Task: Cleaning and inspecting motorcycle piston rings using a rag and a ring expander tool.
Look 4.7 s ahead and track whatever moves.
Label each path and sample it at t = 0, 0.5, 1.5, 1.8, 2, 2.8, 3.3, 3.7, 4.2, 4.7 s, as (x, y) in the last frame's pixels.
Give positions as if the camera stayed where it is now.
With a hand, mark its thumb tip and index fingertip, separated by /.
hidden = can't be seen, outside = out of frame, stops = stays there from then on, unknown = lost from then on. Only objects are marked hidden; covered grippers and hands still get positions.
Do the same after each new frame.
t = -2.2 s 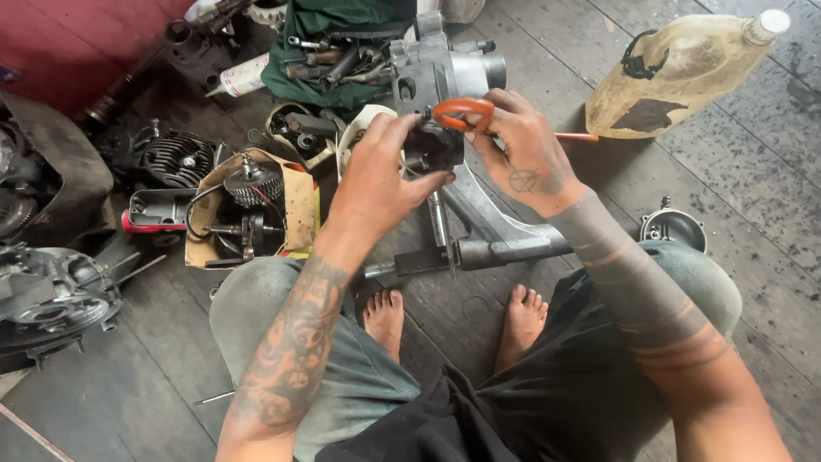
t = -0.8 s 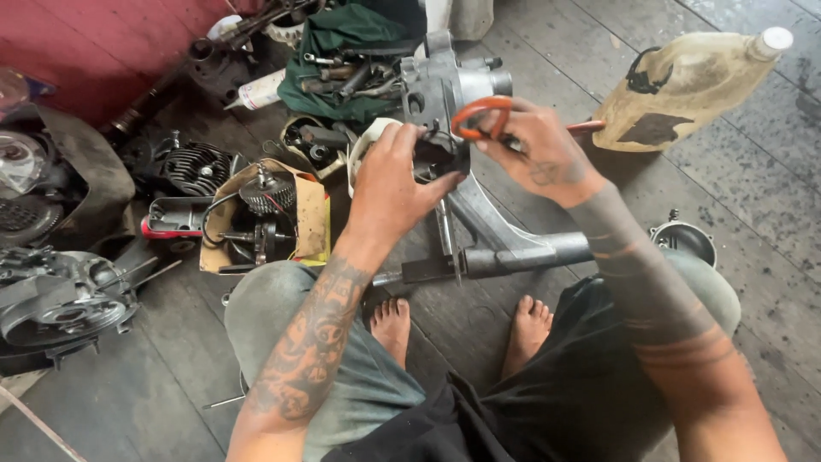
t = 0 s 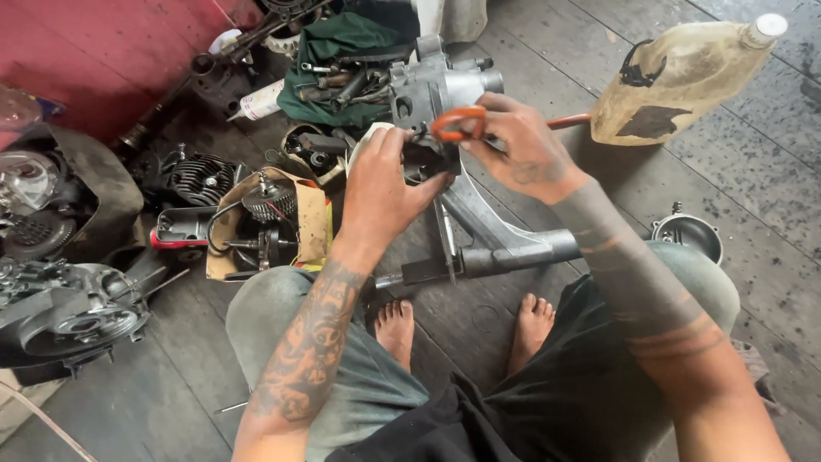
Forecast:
orange-handled scissors: (498, 133) (493, 137) (516, 138) (500, 141) stops
left hand: (454, 175)/(413, 137) (453, 172)/(415, 132) (433, 196)/(424, 137) (438, 197)/(430, 133) (434, 187)/(421, 121) (422, 188)/(424, 143) (421, 190)/(418, 152) (423, 189)/(416, 179) (419, 185)/(417, 172) (459, 181)/(431, 151)
right hand: (463, 144)/(470, 143) (461, 148)/(467, 150) (480, 157)/(486, 145) (466, 151)/(471, 149) (462, 148)/(467, 147) (471, 144)/(468, 136) (473, 149)/(480, 145) (472, 152)/(477, 148) (471, 149)/(479, 149) (465, 149)/(476, 149)

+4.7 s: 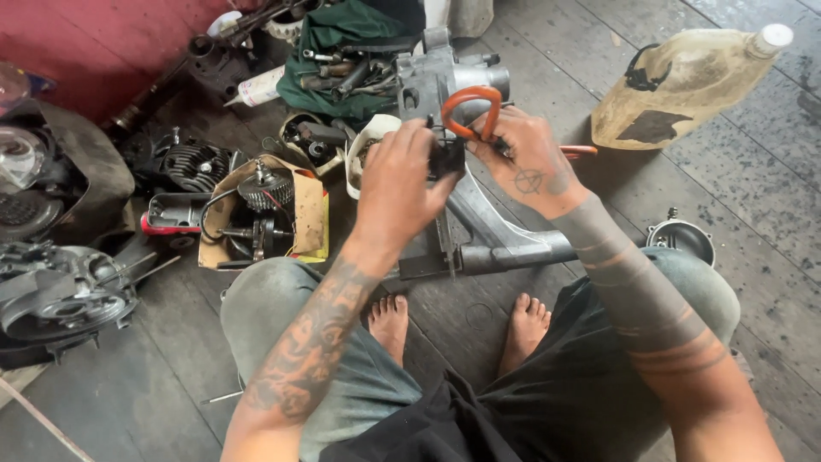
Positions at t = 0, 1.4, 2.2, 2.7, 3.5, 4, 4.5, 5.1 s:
left hand: (461, 179)/(433, 148) (442, 183)/(417, 136) (428, 187)/(418, 119) (429, 188)/(422, 117) (436, 179)/(429, 170) (429, 188)/(416, 175) (439, 187)/(425, 175) (445, 184)/(421, 166)

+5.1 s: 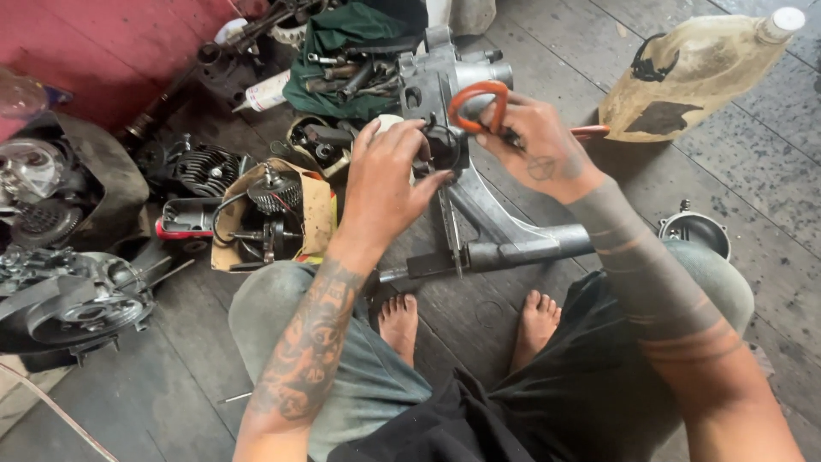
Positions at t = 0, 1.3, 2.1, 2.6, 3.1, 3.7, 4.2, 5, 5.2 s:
orange-handled scissors: (511, 130) (503, 129) (507, 133) (499, 137) (525, 114) (510, 128) (508, 129) (496, 124) (507, 125)
left hand: (448, 178)/(423, 161) (448, 165)/(421, 123) (460, 165)/(419, 123) (458, 162)/(416, 121) (442, 182)/(423, 126) (452, 181)/(446, 179) (439, 183)/(441, 184) (432, 170)/(435, 159) (432, 178)/(436, 155)
right hand: (479, 140)/(490, 140) (478, 139)/(481, 134) (474, 144)/(482, 144) (471, 152)/(493, 153) (501, 120)/(512, 116) (480, 137)/(487, 138) (480, 141)/(487, 140) (480, 160)/(479, 158) (490, 160)/(482, 155)

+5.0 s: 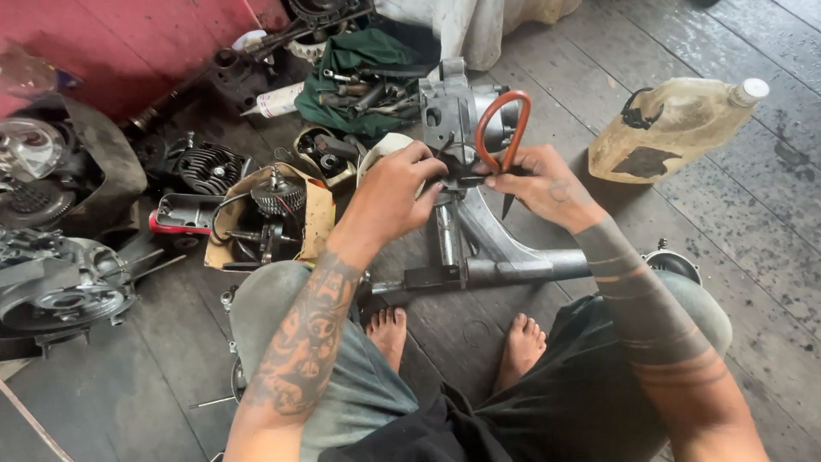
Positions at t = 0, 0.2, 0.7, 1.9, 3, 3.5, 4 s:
orange-handled scissors: (502, 154) (512, 156) (543, 184) (550, 238) (526, 244) (562, 239) (526, 250)
thin dark metal ring: (457, 163) (458, 165) (477, 152) (456, 182) (443, 174) (437, 172) (442, 178)
left hand: (439, 188)/(443, 178) (440, 194)/(446, 174) (437, 149)/(449, 140) (415, 153)/(428, 183) (395, 152)/(406, 184) (385, 149)/(399, 180) (392, 153)/(403, 185)
right hand: (483, 184)/(482, 182) (494, 185)/(486, 180) (501, 199)/(485, 188) (512, 206)/(502, 201) (483, 216)/(479, 212) (521, 206)/(512, 199) (487, 222)/(479, 220)

